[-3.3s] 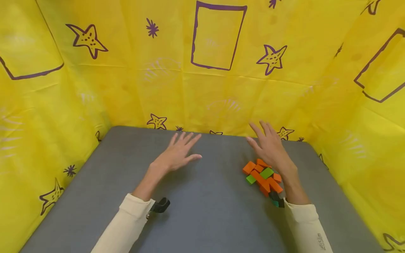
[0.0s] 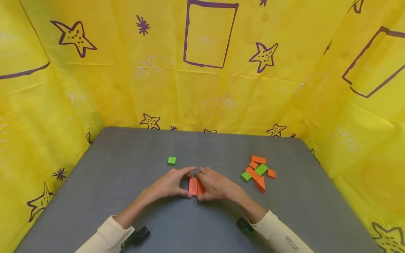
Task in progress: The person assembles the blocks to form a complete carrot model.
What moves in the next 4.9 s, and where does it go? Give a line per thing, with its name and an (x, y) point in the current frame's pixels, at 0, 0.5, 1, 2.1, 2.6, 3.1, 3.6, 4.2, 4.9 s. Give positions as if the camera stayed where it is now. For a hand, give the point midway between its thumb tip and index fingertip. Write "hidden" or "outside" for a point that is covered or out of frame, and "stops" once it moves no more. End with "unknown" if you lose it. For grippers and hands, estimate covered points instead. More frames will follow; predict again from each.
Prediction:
orange rectangular block: (259, 160) (259, 160) (259, 160) (257, 160) (262, 159) (267, 154) (235, 169) (209, 187) (209, 187)
left hand: (192, 184) (192, 184) (192, 186) (193, 201) (194, 201) (194, 201) (193, 198) stops
right hand: (195, 190) (194, 190) (200, 184) (258, 159) (262, 161) (264, 158) (234, 174) (206, 192) (203, 193)

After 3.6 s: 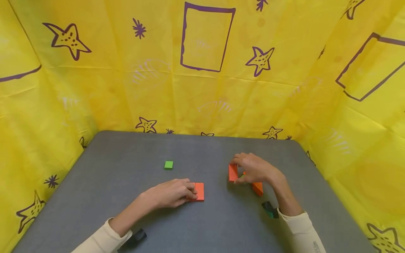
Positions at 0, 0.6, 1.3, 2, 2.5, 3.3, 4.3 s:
orange rectangular block: (233, 173) (207, 192) stops
right hand: (231, 177) (204, 196) (201, 197) (200, 197) (233, 156) (247, 170) (243, 163)

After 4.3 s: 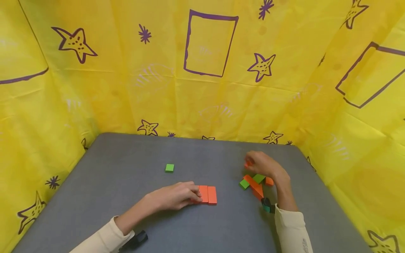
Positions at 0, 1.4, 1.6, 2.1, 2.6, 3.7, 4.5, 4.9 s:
small orange square block: (247, 165) (206, 200) (201, 209) (203, 211) (198, 208) stops
right hand: (244, 167) (206, 204) (201, 213) (204, 215) (198, 214) (218, 185) (275, 184) (273, 186)

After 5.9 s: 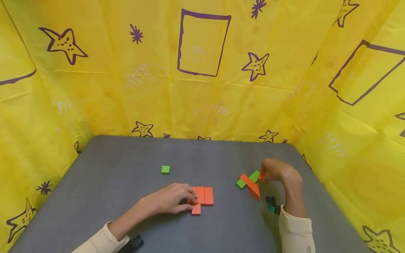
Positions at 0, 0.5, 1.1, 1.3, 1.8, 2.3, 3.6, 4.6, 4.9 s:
small orange square block: (261, 176) (245, 181) (213, 206) (207, 210) stops
right hand: (262, 183) (244, 188) (214, 210) (208, 215) (204, 213) (202, 212) (204, 207) (240, 181) (251, 186)

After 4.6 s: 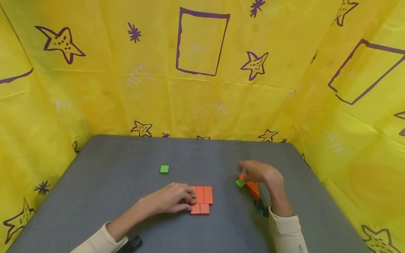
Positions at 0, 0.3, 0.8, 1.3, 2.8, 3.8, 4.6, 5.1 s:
orange rectangular block: (244, 178) (244, 178) (244, 178) (244, 179) (199, 222) (199, 220) stops
right hand: (239, 181) (250, 185) (250, 186) (250, 187) (209, 219) (198, 224) (243, 185) (256, 195)

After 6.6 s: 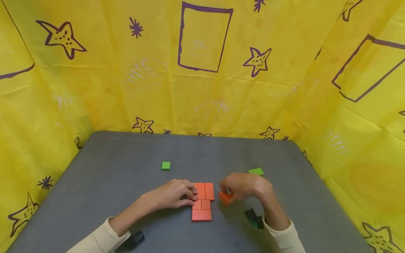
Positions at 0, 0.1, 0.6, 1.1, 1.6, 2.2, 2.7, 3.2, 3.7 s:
orange triangular block: (225, 198) (220, 203) (202, 223) (199, 223) (198, 222) (200, 223) stops
right hand: (226, 202) (221, 208) (205, 226) (201, 228) (198, 228) (196, 225) (225, 176) (249, 169) (257, 173)

